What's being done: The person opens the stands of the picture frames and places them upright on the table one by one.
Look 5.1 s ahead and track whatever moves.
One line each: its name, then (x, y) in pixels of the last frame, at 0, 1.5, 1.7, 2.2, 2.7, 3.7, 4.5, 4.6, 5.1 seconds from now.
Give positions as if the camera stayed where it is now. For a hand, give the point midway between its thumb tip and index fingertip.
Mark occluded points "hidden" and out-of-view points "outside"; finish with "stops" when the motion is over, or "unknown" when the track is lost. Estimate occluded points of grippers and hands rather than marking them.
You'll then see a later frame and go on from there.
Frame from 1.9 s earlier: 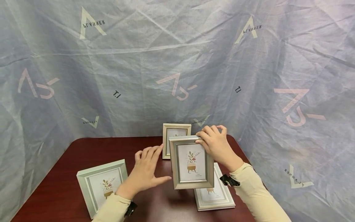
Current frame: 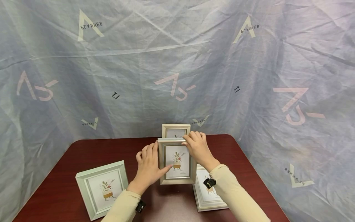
left hand: (164, 154) (161, 155) (162, 155) (162, 153) (162, 154) (163, 157) (170, 166) (172, 168) (183, 183)
right hand: (183, 141) (176, 147) (177, 147) (177, 146) (177, 146) (189, 145) (202, 149) (203, 149) (211, 156)

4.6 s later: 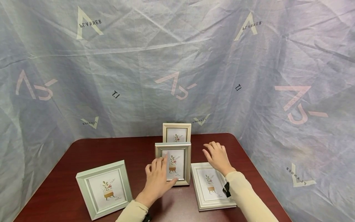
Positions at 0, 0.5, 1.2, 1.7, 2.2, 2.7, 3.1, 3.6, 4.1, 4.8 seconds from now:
left hand: (173, 167) (183, 182) (188, 192) (190, 193) (189, 194) (189, 194) (186, 186) (185, 180) (186, 178) (181, 169)
right hand: (204, 148) (211, 155) (215, 163) (216, 163) (212, 165) (212, 165) (216, 165) (219, 161) (220, 158) (219, 156)

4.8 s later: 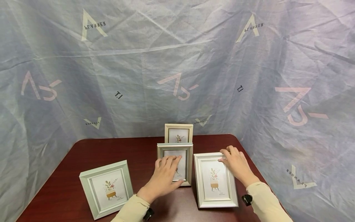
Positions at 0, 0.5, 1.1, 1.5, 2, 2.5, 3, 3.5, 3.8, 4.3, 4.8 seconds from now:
white picture frame: (215, 179) (214, 180) (210, 175) (212, 171) (215, 166) (217, 169) (217, 171) (216, 177) (216, 176) (219, 176) (221, 176)
left hand: (183, 169) (183, 169) (182, 169) (180, 167) (180, 164) (180, 164) (180, 165) (177, 161) (173, 157) stops
right hand: (220, 157) (221, 158) (221, 158) (224, 155) (227, 150) (228, 151) (229, 152) (227, 156) (226, 158) (230, 158) (231, 158)

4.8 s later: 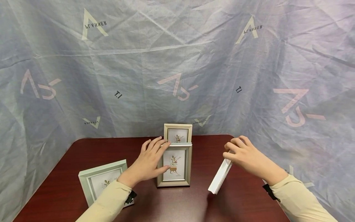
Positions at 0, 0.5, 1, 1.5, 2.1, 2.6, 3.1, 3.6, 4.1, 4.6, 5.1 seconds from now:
white picture frame: (221, 175) (220, 173) (218, 173) (214, 175) (210, 178) (209, 179) (209, 179) (209, 181) stops
left hand: (170, 155) (171, 155) (173, 157) (181, 165) (195, 180) (196, 184) (195, 184) (192, 184) (189, 183) stops
right hand: (230, 157) (234, 155) (233, 154) (230, 155) (228, 157) (225, 158) (226, 159) (225, 160) (223, 161) stops

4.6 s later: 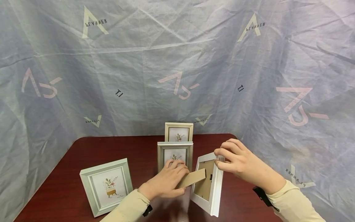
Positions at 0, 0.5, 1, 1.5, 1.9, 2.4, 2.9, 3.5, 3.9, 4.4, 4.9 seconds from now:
white picture frame: (207, 183) (208, 182) (210, 181) (214, 175) (215, 173) (220, 167) (221, 167) (216, 170) (213, 173) (212, 175) (207, 181)
left hand: (187, 181) (189, 181) (189, 178) (183, 170) (179, 165) (176, 165) (177, 166) (186, 168) (191, 167) (191, 169) (188, 175)
right hand: (222, 160) (222, 161) (224, 159) (226, 156) (227, 153) (232, 149) (234, 147) (231, 149) (227, 151) (226, 153) (221, 162)

